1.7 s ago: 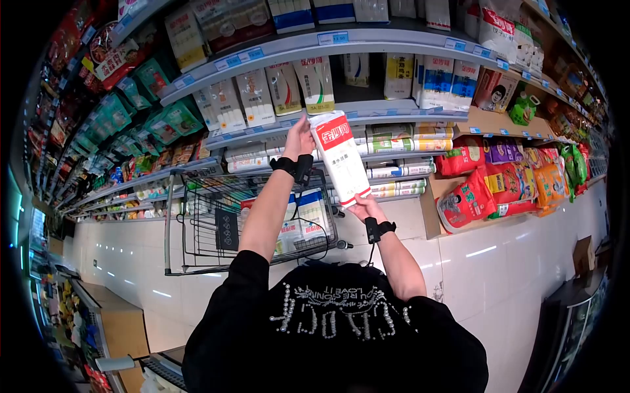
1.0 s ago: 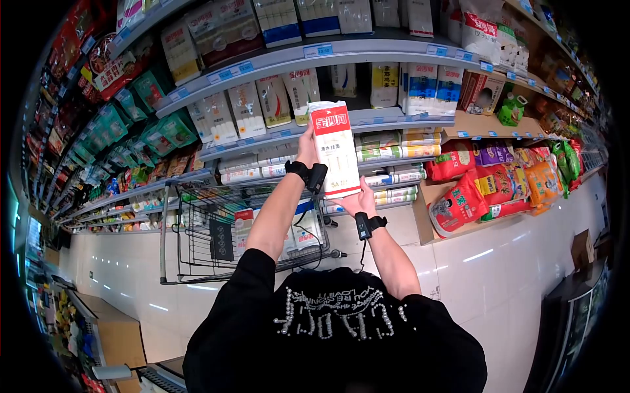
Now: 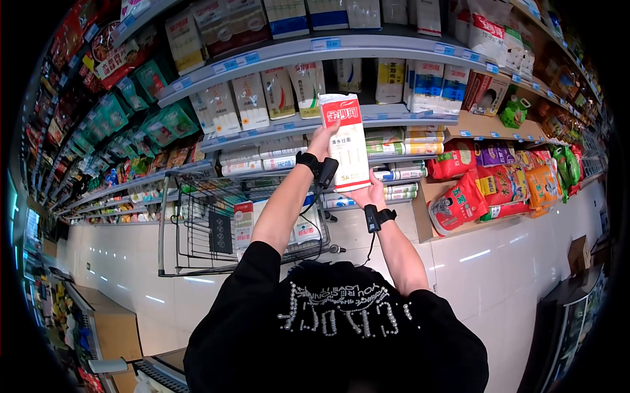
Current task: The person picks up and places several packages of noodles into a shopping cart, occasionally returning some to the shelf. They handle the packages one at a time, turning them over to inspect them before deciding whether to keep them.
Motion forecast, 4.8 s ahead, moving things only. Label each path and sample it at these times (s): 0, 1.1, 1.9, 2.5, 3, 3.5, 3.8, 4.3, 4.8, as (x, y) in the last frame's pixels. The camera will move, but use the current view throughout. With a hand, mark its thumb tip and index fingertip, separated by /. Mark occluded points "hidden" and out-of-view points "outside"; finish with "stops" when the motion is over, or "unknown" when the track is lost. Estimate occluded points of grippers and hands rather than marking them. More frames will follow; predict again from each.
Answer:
white noodle pack with red top label: (345, 142) (434, 3) (430, 9) stops
left hand: (333, 113)/(344, 118) (432, 11)/(423, 7) (425, 22)/(419, 19) (369, 65)/(369, 63) (309, 218)/(309, 216) (254, 232)/(260, 231) (245, 238)/(250, 235) (244, 236)/(246, 233) (245, 230)/(249, 229)
right hand: (370, 166)/(353, 161) (444, 14)/(442, 14) (441, 25)/(440, 21) (401, 48)/(395, 36) (349, 150)/(342, 146) (299, 197)/(300, 199) (281, 202)/(283, 203) (278, 203)/(280, 205) (278, 212)/(280, 214)

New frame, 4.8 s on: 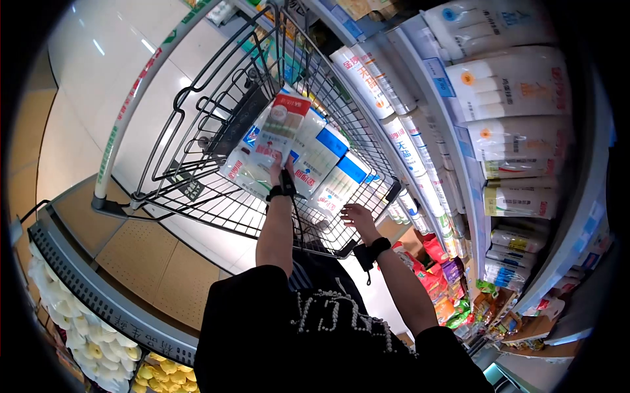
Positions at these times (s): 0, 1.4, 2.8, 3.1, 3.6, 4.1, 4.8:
noodle pack with red base and bowl picture: (280, 131) (435, 291) (462, 298) (459, 302) (538, 315) hidden hidden
left hand: (276, 150)/(278, 147) (469, 305)/(465, 295) (501, 319)/(498, 303) (500, 326)/(496, 310) unknown
right hand: (349, 209)/(345, 205) (419, 314)/(421, 298) (442, 324)/(446, 310) (442, 325)/(444, 313) (502, 342)/(514, 326) (603, 232)/(609, 230) (601, 195)/(598, 193)

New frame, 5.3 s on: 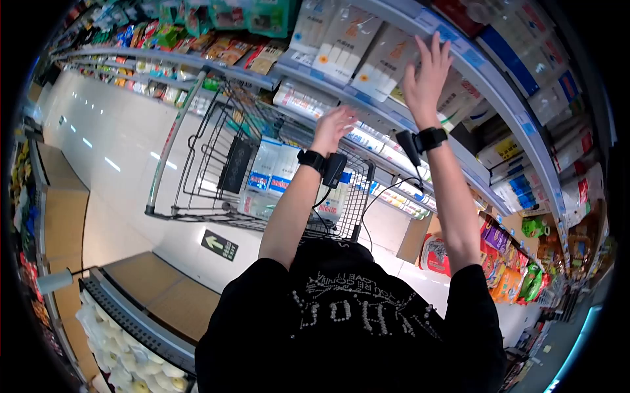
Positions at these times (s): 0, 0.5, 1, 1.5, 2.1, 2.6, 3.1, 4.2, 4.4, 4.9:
white noodle pack with green curve and gold base: (259, 205) (259, 205) (259, 203) (261, 203) (276, 194) (362, 193) (456, 222) (464, 239) stops
left hand: (339, 108)/(345, 107) (283, 200)/(285, 200) (265, 196)/(264, 208) (266, 199)/(266, 214) (273, 195)/(275, 199) (349, 175)/(356, 179) (453, 193)/(454, 197) (462, 198)/(467, 199) (459, 197)/(464, 198) (455, 198)/(460, 202)
right hand: (411, 60)/(415, 38) (329, 204)/(328, 200) (315, 190)/(313, 188) (286, 203)/(291, 196) (291, 198)/(295, 196) (370, 220)/(374, 214) (431, 233)/(433, 218) (456, 233)/(445, 225) stops

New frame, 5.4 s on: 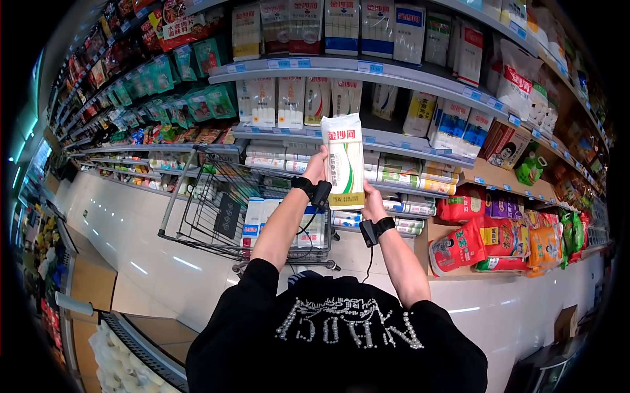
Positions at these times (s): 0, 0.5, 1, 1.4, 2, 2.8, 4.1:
white noodle pack with green curve and gold base: (344, 161) (343, 169) (343, 182) (344, 176) (353, 106) (344, 110) (344, 106)
left hand: (324, 143)/(338, 146) (326, 149)/(343, 154) (342, 173)/(344, 170) (343, 173)/(342, 168) (342, 114)/(343, 106) (339, 105)/(333, 103) (271, 245)/(271, 248)
right hand: (366, 177)/(355, 176) (363, 186)/(352, 186) (359, 196)/(351, 196) (345, 199)/(347, 188) (349, 124)/(349, 114) (349, 121)/(356, 112) (308, 218)/(308, 218)

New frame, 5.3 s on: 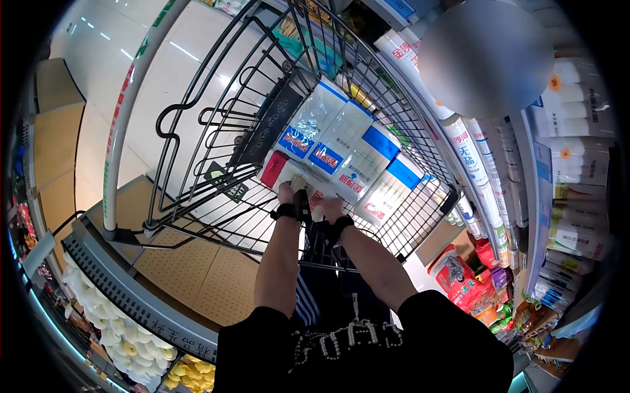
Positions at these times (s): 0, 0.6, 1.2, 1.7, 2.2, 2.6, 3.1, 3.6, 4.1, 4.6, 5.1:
noodle pack with maroon bottom band: (298, 184) (414, 223) (475, 289) (498, 329) (474, 337) (462, 335) (460, 329) (455, 339) (516, 359) hidden hidden
left hand: (291, 180)/(294, 179) (346, 184)/(347, 179) (428, 239)/(439, 228) (436, 298)/(455, 278) (413, 299)/(436, 295) (405, 284)/(427, 288) (405, 280)/(427, 284) (403, 287)/(425, 288) (485, 328)/(496, 310) unknown
right hand: (314, 202)/(322, 192) (442, 249)/(444, 236) (509, 314)/(508, 299) (533, 338)/(535, 319) (537, 338)/(531, 313) (528, 347)/(520, 320) (529, 336)/(521, 310) (523, 347)/(514, 323) (537, 356)/(550, 335) unknown

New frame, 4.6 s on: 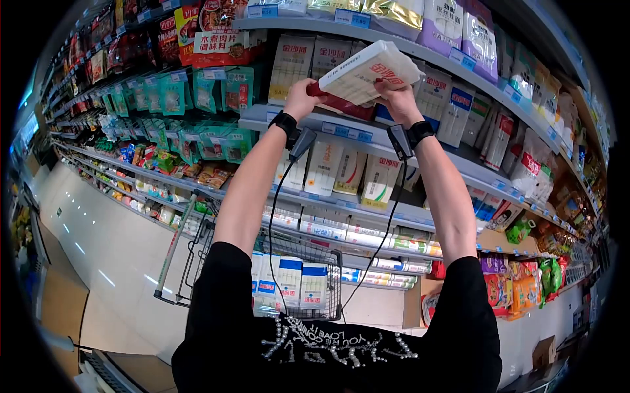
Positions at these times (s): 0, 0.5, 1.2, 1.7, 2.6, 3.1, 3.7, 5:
noodle pack with maroon bottom band: (364, 77) (372, 88) (366, 82) (357, 84) hidden hidden hidden hidden
noodle pack with maroon bottom band: (260, 305) (260, 305) (260, 305) (260, 305) (260, 305) (263, 307) (260, 308) (262, 274)
left hand: (325, 98)/(319, 86) (349, 106)/(342, 101) (350, 109)/(341, 106) (310, 174)/(301, 158) (242, 295)/(243, 296) (242, 301)/(242, 302) (244, 308)/(240, 307) (239, 282)/(243, 284)
right hand: (376, 81)/(377, 73) (378, 88)/(381, 82) (372, 109)/(379, 108) (332, 172)/(335, 155) (290, 302)/(286, 300) (279, 305)/(282, 307) (269, 302)/(276, 303) (268, 262)/(268, 258)

